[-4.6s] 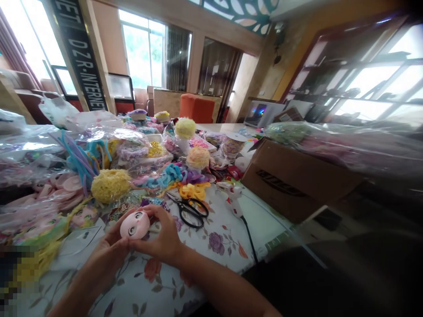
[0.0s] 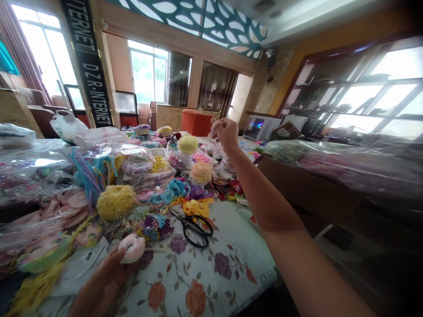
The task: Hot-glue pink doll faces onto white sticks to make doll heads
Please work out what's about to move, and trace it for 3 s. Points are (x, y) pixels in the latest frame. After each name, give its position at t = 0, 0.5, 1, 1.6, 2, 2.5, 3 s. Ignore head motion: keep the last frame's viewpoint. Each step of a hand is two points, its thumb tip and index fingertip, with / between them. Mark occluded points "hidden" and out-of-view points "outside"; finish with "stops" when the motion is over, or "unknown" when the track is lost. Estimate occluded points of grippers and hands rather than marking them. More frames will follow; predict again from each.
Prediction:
pink doll face: (132, 248) (130, 251) (131, 262) (126, 268) (121, 250) stops
thin pale ribbon: (215, 137) (211, 189) (156, 235) (162, 231) (164, 232) (164, 232) (183, 242)
left hand: (126, 243)/(132, 230) (124, 246)/(132, 232) (124, 261)/(139, 240) (117, 264)/(137, 248) (111, 245)/(122, 237) (110, 245)/(120, 239) (112, 247)/(123, 237)
right hand: (212, 119)/(213, 128) (199, 152)/(201, 157) (151, 226)/(155, 228) (158, 239)/(153, 225) outside/(150, 308) (177, 281)/(169, 283) (191, 251)/(190, 243)

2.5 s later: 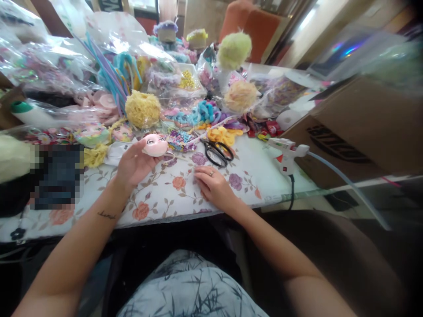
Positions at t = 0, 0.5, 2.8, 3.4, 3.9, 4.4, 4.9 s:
pink doll face: (155, 145) (154, 146) (161, 177) (151, 193) (156, 163) (148, 144) (150, 150)
thin pale ribbon: (195, 143) (209, 155) (232, 137) (212, 165) (201, 174) (201, 171) (194, 152)
left hand: (144, 138)/(152, 137) (146, 140)/(154, 136) (144, 179)/(171, 168) (128, 197)/(171, 189) (151, 156)/(168, 155) (137, 135)/(152, 132) (146, 144)/(156, 140)
right hand: (199, 179)/(192, 179) (215, 163)/(215, 158) unknown

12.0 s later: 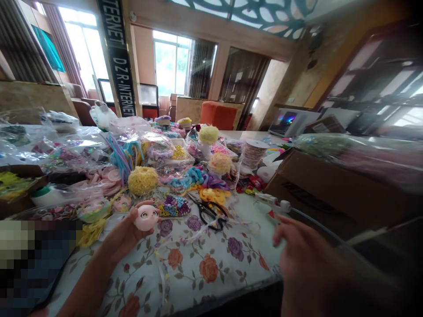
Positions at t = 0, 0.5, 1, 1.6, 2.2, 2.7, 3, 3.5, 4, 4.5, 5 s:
pink doll face: (146, 217) (150, 215) (150, 211) (154, 214) (156, 216) (151, 209) stops
white hot glue gun: (275, 206) (274, 205) (279, 218) (189, 208) (189, 213) (186, 213) (186, 212) (185, 212) (177, 227) (175, 232) (175, 231)
left hand: (140, 209)/(150, 199) (147, 213)/(148, 196) (142, 208)/(147, 196) (147, 213)/(151, 198) (153, 222)/(152, 201) (143, 208)/(152, 199) (140, 208)/(153, 203) (140, 206)/(147, 197) (143, 209)/(146, 197) stops

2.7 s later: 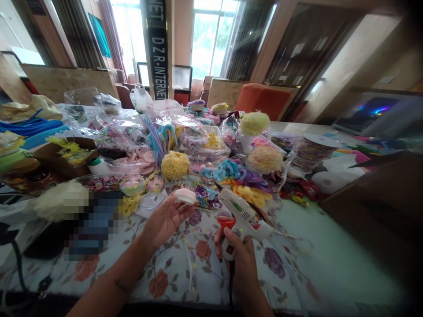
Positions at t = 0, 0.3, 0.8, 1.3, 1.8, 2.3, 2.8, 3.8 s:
white hot glue gun: (241, 219) (240, 218) (238, 218) (224, 232) (217, 234) stops
left hand: (177, 195)/(185, 187) (174, 194)/(186, 192) (175, 192)/(180, 184) (177, 197)/(180, 184) stops
right hand: (224, 228)/(218, 226) (225, 226)/(218, 220) (222, 228)/(214, 221) (208, 241)/(201, 240) (203, 243)/(198, 249) (203, 243)/(200, 254) (203, 243)/(201, 256) (204, 242)/(202, 260)

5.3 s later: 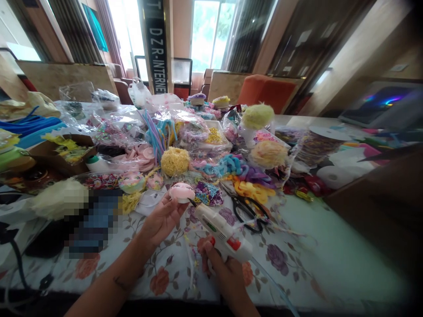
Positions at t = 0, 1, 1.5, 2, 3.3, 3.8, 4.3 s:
white hot glue gun: (222, 232) (224, 231) (226, 230) (226, 230) (216, 237) (364, 244) (337, 221)
right hand: (206, 239)/(203, 251) (207, 238)/(204, 250) (209, 236)/(206, 252) (209, 236)/(205, 252) (204, 246)/(197, 243) (332, 243)/(322, 240) (325, 227)/(323, 229)

